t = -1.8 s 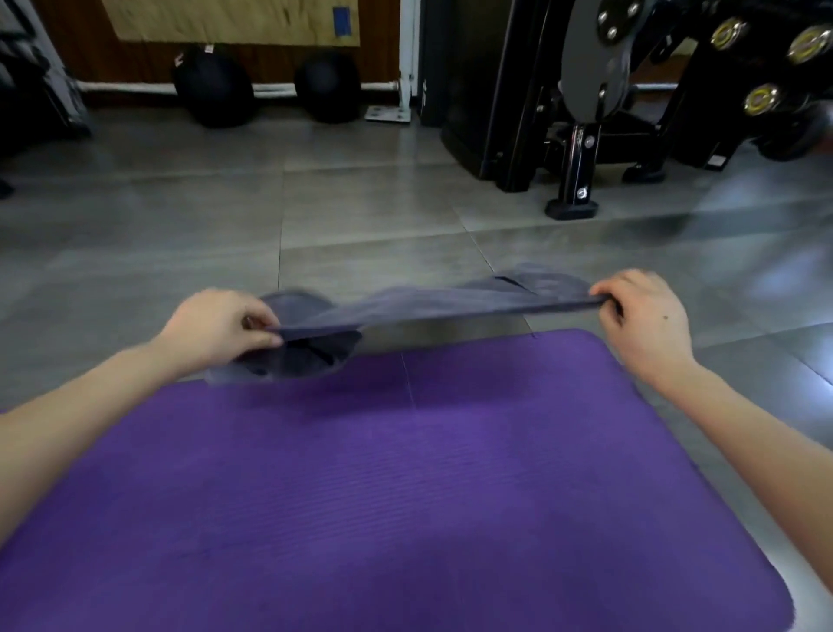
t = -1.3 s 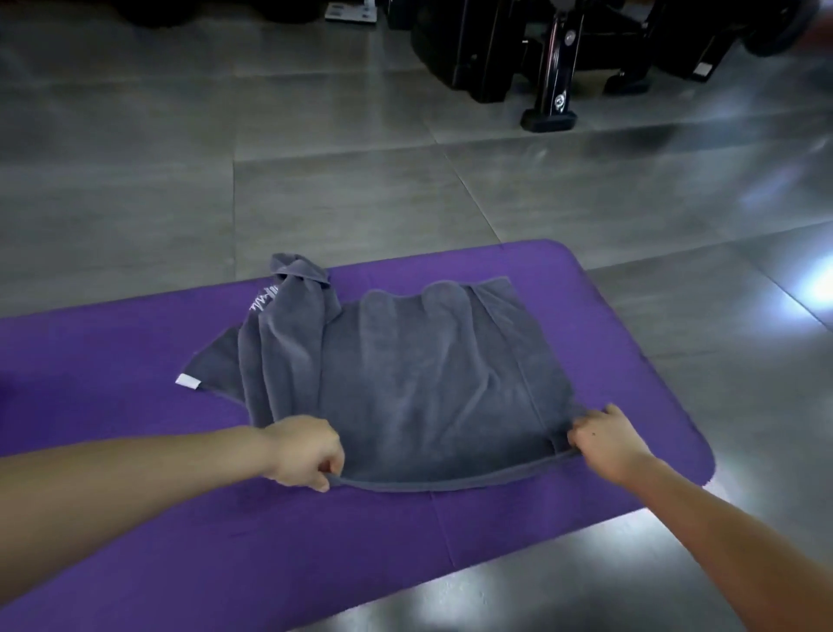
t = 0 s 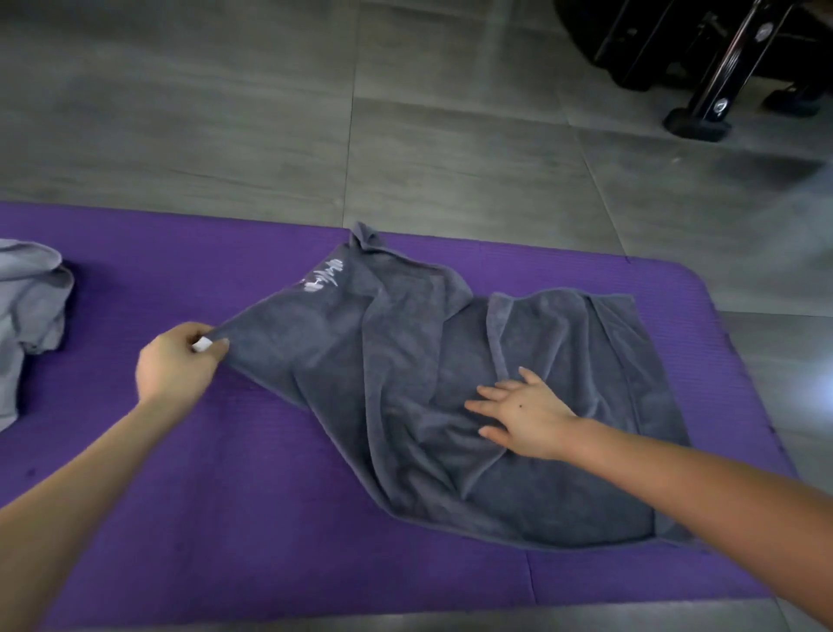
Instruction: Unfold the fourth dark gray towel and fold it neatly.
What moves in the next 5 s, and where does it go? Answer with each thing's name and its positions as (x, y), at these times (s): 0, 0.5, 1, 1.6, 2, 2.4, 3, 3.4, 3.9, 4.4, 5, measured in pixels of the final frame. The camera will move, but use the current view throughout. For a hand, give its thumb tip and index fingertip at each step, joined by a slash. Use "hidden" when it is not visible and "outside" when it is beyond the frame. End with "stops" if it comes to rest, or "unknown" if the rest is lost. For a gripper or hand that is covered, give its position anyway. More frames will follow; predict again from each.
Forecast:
dark gray towel with white logo: (462, 404) (391, 418) (383, 399) (362, 398) (386, 398) (377, 408) (415, 410) (441, 396) (443, 389) (468, 377) (481, 400)
left hand: (222, 336)/(219, 332) (92, 385)/(97, 386) (183, 314)/(181, 306) (107, 296)/(91, 278) (75, 470)/(70, 452) outside (392, 370)/(399, 357) (553, 408)/(556, 386) (568, 416)/(567, 371) (597, 411)/(597, 376) (663, 473)/(633, 432)
right hand: (477, 427)/(463, 399) (353, 341)/(357, 337) (336, 299)/(338, 295) (328, 313)/(327, 296) (259, 535)/(277, 498) (302, 551)/(288, 529) (559, 416)/(554, 389) (663, 365)/(675, 363) (656, 325)/(659, 317) (692, 410)/(699, 406) (722, 471)/(737, 449)

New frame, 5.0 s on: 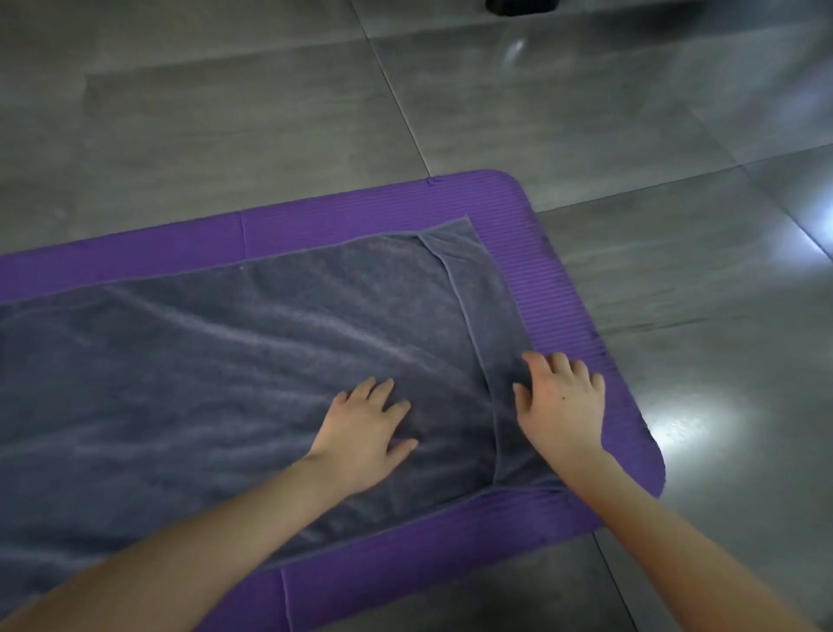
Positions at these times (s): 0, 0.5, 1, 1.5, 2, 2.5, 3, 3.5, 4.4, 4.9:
dark gray towel with white logo: (156, 424) (182, 393) (190, 390) (198, 387) (203, 374) (196, 388) (197, 397) (188, 409) (174, 423) (122, 437)
left hand: (422, 435)/(413, 390) (387, 337)/(383, 302) (386, 333)/(388, 300) (379, 322)/(376, 308) (383, 337)/(383, 315) (452, 441)/(467, 394) (475, 445)/(491, 404) (486, 498)/(513, 477) outside outside
right hand: (523, 404)/(535, 374) (437, 248)/(455, 241) (426, 233)/(431, 249) (448, 219)/(457, 213) (458, 245)/(473, 239) (479, 380)/(484, 352) (554, 423)/(570, 427) (527, 460)/(529, 428) (120, 505)/(107, 474) outside

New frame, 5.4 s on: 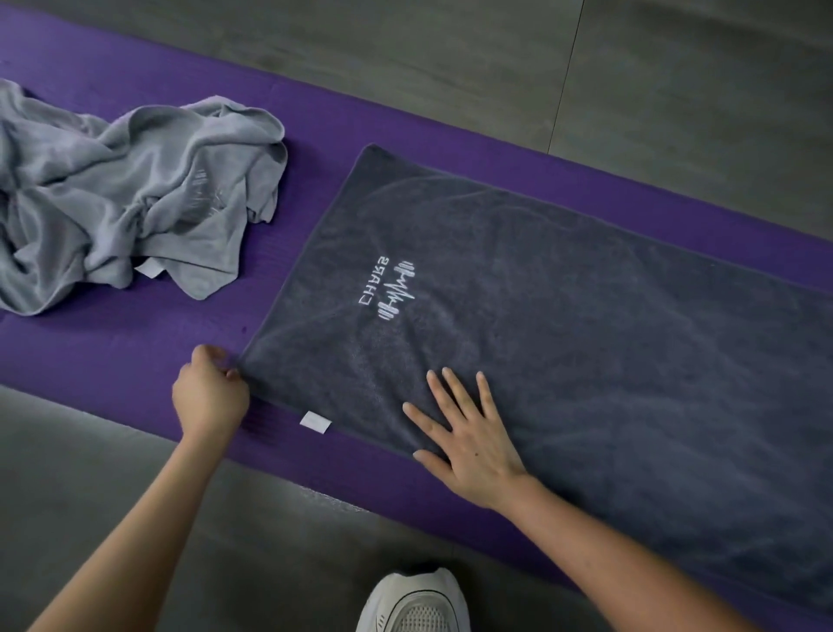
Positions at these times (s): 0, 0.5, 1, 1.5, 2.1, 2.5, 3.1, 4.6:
dark gray towel with white logo: (573, 365) (568, 386) (568, 386) (567, 373) (642, 403) (650, 414) (637, 405) (696, 434)
left hand: (224, 373)/(217, 359) (418, 234)/(411, 212) (397, 188)/(393, 163) (293, 322)/(284, 323) (496, 216)/(492, 219) (546, 210)/(537, 203) outside (685, 271)/(660, 281)
right hand: (415, 448)/(411, 400) (525, 274)/(543, 248) (542, 253)/(565, 226) (382, 291)/(392, 284) (582, 383)/(591, 383) (582, 424)/(585, 425) outside outside

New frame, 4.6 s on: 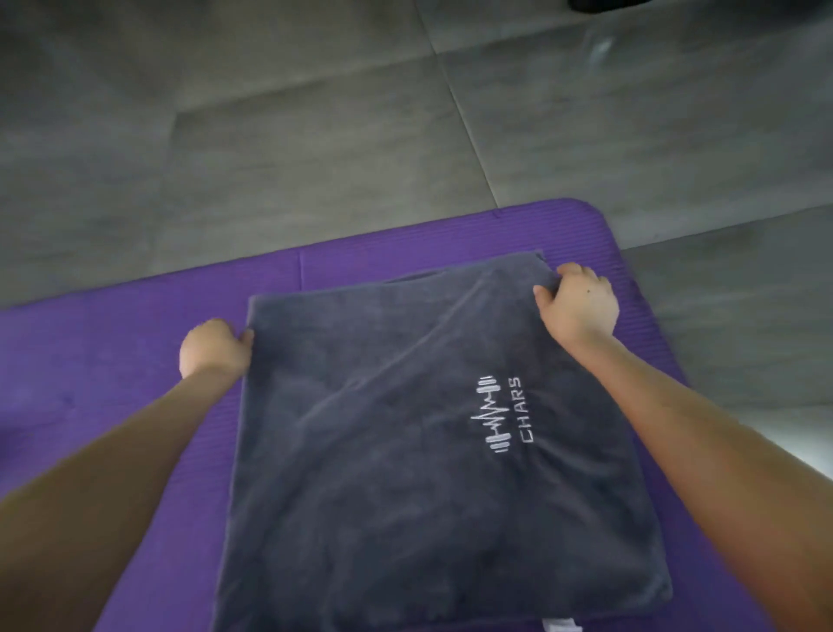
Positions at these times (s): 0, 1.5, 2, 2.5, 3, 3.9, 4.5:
dark gray towel with white logo: (429, 437) (430, 430) (422, 401) (417, 380) (338, 428) (312, 406) (297, 397)
left hand: (247, 332)/(233, 351) (268, 300)/(257, 299) (258, 290)/(227, 280) (245, 554)/(248, 539) (99, 466)/(89, 440) outside/(318, 631) (160, 502)/(144, 481)
right hand: (539, 286)/(564, 275) (517, 266)/(535, 248) (530, 247)/(560, 228) (583, 451)/(612, 430) (498, 514)/(505, 502) (521, 402)/(505, 401) (348, 267)/(340, 266)

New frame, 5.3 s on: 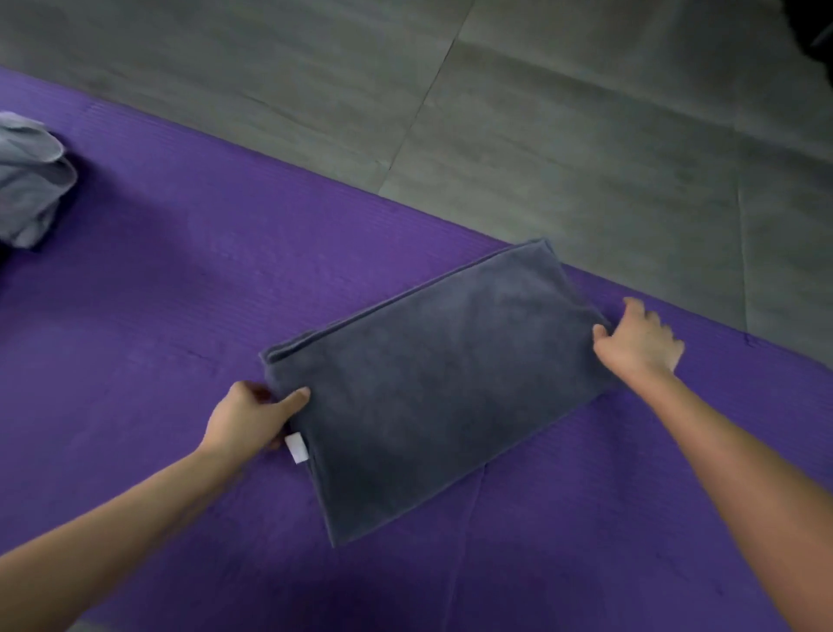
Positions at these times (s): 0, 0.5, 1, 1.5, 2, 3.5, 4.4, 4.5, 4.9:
dark gray towel with white logo: (436, 378) (464, 428) (477, 446) (482, 436) (474, 421) (442, 436) (422, 390) (422, 388) (420, 381)
left hand: (306, 387)/(285, 411) (308, 390)/(284, 365) (289, 486)/(310, 470) (315, 319)/(330, 311) (327, 303)/(312, 307) (406, 609)/(423, 558) (396, 420)/(376, 439) (386, 417)/(363, 409) (380, 499)/(417, 413)
right hand: (600, 329)/(630, 308) (626, 512)/(648, 530) (630, 588)/(606, 569) (669, 472)/(674, 455) (640, 445)/(646, 429) outside/(463, 584) (452, 419)/(466, 412) (447, 412)/(461, 408) (431, 473)/(440, 400)

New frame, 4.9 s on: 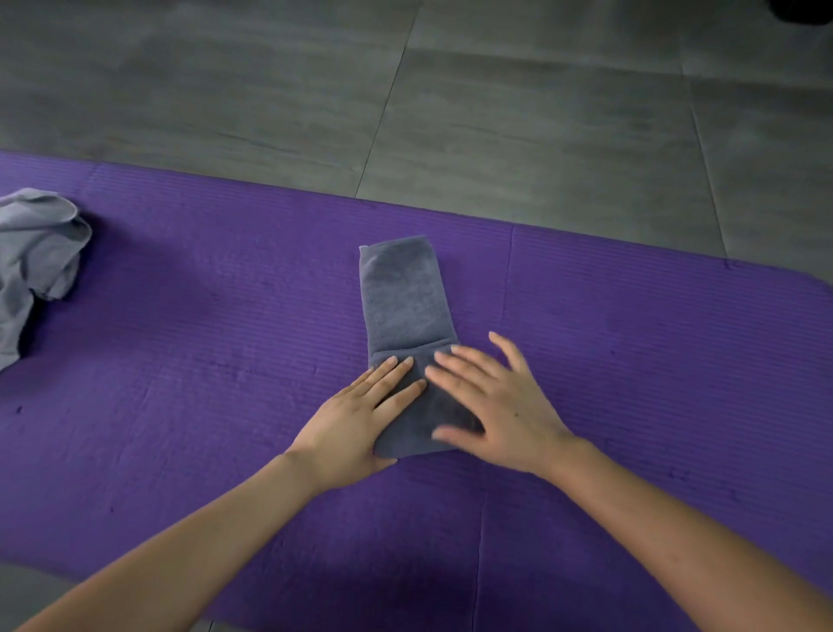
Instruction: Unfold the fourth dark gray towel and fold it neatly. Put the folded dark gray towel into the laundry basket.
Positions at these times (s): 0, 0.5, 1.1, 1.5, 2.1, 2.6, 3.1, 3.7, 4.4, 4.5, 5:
dark gray towel with white logo: (414, 348) (419, 375) (412, 331) (419, 336) hidden hidden hidden hidden hidden hidden outside
left hand: (397, 463)/(417, 379) (397, 423)/(392, 385) (369, 273)/(373, 321) (389, 286)/(392, 320) unknown
right hand: (435, 425)/(434, 361) (448, 420)/(452, 356) (428, 295)/(444, 316) (443, 316)/(449, 340) unknown

